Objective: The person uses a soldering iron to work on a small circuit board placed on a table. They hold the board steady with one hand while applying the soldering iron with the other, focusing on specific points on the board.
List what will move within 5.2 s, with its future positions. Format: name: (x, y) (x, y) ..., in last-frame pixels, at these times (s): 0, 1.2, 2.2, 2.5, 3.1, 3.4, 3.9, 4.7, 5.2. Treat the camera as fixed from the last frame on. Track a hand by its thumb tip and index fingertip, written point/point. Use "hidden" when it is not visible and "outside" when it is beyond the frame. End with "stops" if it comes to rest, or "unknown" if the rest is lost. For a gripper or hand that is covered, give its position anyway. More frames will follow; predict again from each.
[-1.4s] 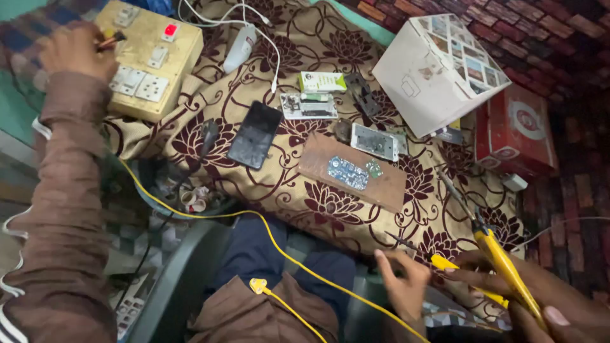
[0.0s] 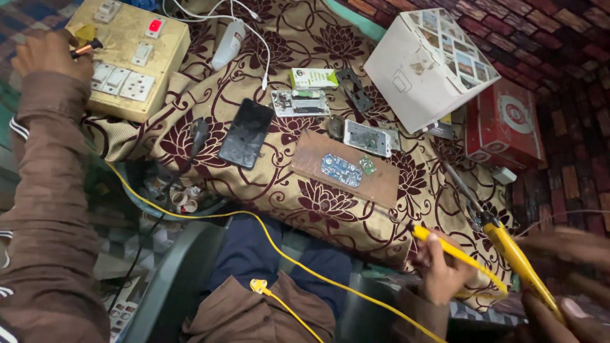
yellow soldering iron: (440, 244) (422, 213) (415, 213) (414, 214) (409, 214) stops
black and orange screwdriver: (86, 49) (69, 23) (99, 24) (101, 28) (94, 17) hidden hidden (297, 143) (297, 143)
left hand: (83, 56)/(70, 46) (70, 31)/(66, 19) (91, 40)/(75, 27) (96, 37)/(75, 24) (89, 36)/(75, 17) (144, 44)/(150, 9) (299, 147)/(306, 114) (94, 37)/(82, 29) (95, 51)/(74, 29)
right hand: (433, 237)/(433, 230) (417, 206)/(413, 202) (410, 209)/(408, 203) (407, 210)/(406, 203) (404, 211)/(406, 203) (404, 211)/(406, 203) (402, 210)/(404, 202) stops

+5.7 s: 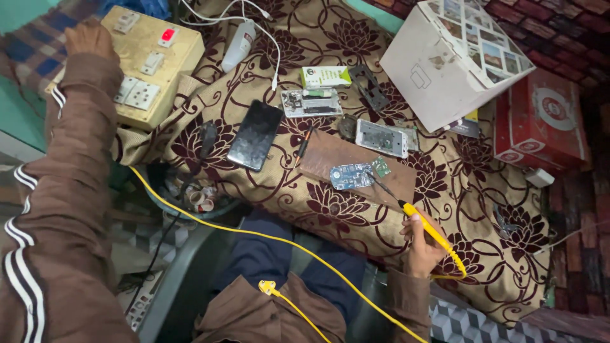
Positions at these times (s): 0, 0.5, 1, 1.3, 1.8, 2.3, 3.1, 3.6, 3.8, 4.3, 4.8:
yellow plug with cord: hidden hidden hidden (115, 183) (349, 312) (345, 290) hidden hidden hidden hidden hidden
yellow plug with cord: (267, 287) (267, 287) (267, 287) (267, 287) (267, 287) (267, 287) (290, 301) (283, 282) (247, 275) (117, 251) (133, 198)
left hand: (110, 45)/(98, 27) (75, 12)/(71, 1) (61, 74)/(51, 65) (140, 194)/(162, 171) (362, 306)/(364, 313) (345, 274)/(349, 266) (287, 319)/(306, 301) (288, 291)/(294, 282) (246, 283)/(257, 273) (128, 259)/(116, 259) (131, 201)/(131, 188)
right hand: (416, 217)/(419, 208) (416, 215)/(418, 207) (417, 215)/(418, 207) (419, 212)/(420, 204) (418, 207)/(417, 201) (415, 207)/(411, 207) (418, 207)/(418, 200) stops

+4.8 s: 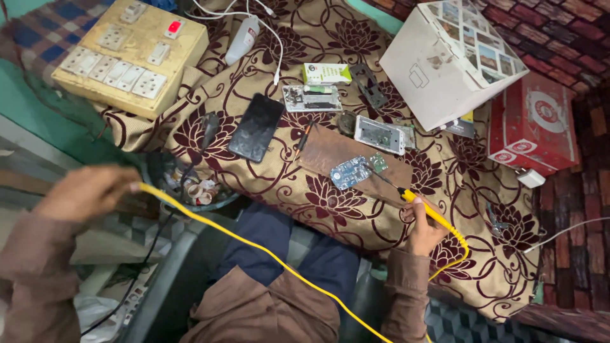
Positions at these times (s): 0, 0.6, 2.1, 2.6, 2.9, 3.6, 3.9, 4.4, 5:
yellow plug with cord: (136, 186) (87, 132) (182, 227) stops
left hand: (134, 188)/(135, 175) (81, 135)/(81, 133) (344, 194)/(336, 161) (332, 185)/(333, 158) (329, 181)/(333, 162) (328, 183)/(334, 161) (327, 184)/(334, 162) (328, 185)/(333, 163) (321, 179)/(328, 158)
right hand: (418, 201)/(416, 196) (416, 200)/(414, 194) (413, 201)/(413, 195) (419, 200)/(419, 197) (414, 201)/(415, 197) (416, 200)/(413, 209) (407, 203)/(405, 207) (422, 198)/(413, 207) (408, 201)/(406, 210)

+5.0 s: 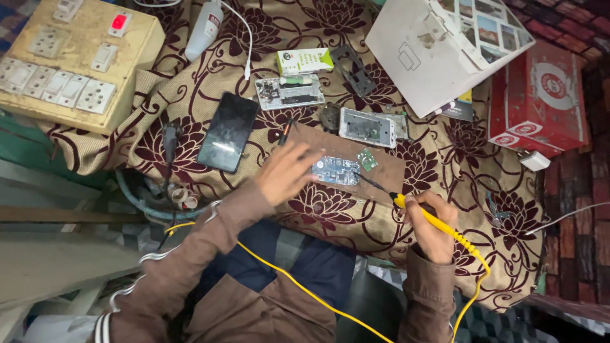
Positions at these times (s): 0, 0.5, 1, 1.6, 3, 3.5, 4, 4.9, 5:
yellow soldering iron: (419, 212) (422, 211) (421, 213) (423, 213) (428, 218) (430, 216) (437, 218) (432, 219) (429, 219)
left hand: (311, 177)/(318, 153) (244, 164)/(250, 157) (257, 164)/(279, 138) (315, 181)/(323, 154) (312, 179)/(320, 157) (310, 179)/(320, 158) (313, 179)/(322, 158) stops
right hand: (410, 198)/(408, 208) (412, 198)/(410, 208) (411, 197)/(410, 208) (413, 198)/(411, 210) (419, 202)/(415, 212) (424, 202)/(417, 211) (432, 206)/(424, 212) (423, 206)/(419, 210) (420, 207)/(416, 211)

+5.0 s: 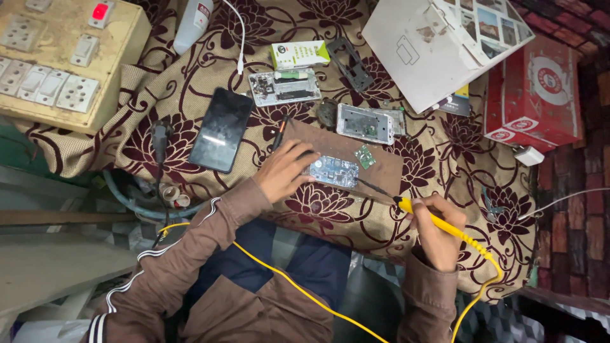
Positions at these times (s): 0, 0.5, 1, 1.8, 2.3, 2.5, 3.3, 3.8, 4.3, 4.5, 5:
yellow soldering iron: (426, 216) (410, 213) (384, 209) (383, 209) (391, 208) (392, 211) (383, 212) (384, 214) (381, 213) (382, 212) (389, 214)
right hand: (418, 203)/(414, 208) (404, 200)/(399, 203) (376, 196)/(373, 199) (376, 197)/(372, 201) (385, 196)/(380, 199) (384, 197)/(380, 202) (377, 198)/(374, 204) (378, 200)/(373, 207) (375, 199)/(372, 206) (377, 198)/(373, 207) (385, 198)/(378, 205)

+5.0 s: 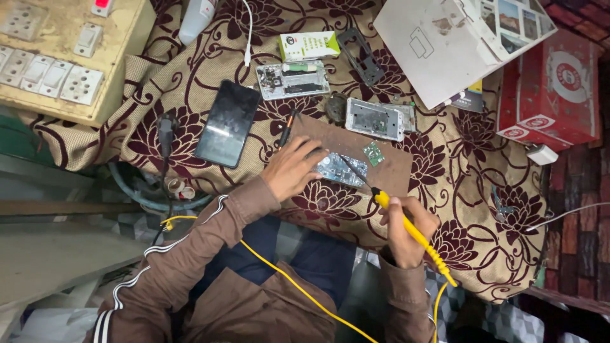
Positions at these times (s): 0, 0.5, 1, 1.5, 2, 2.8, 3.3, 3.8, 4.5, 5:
yellow soldering iron: (397, 214) (389, 212) (384, 213) (373, 218) (378, 215) (383, 212) (388, 211) (388, 209) (407, 206) (396, 206)
right hand: (395, 198)/(387, 205) (385, 197)/(378, 206) (379, 198)/(376, 206) (364, 203)/(366, 204) (372, 198)/(369, 202) (377, 196)/(374, 204) (383, 196)/(378, 204) (380, 197)/(378, 198) (403, 191)/(396, 198) (389, 194)/(384, 194)

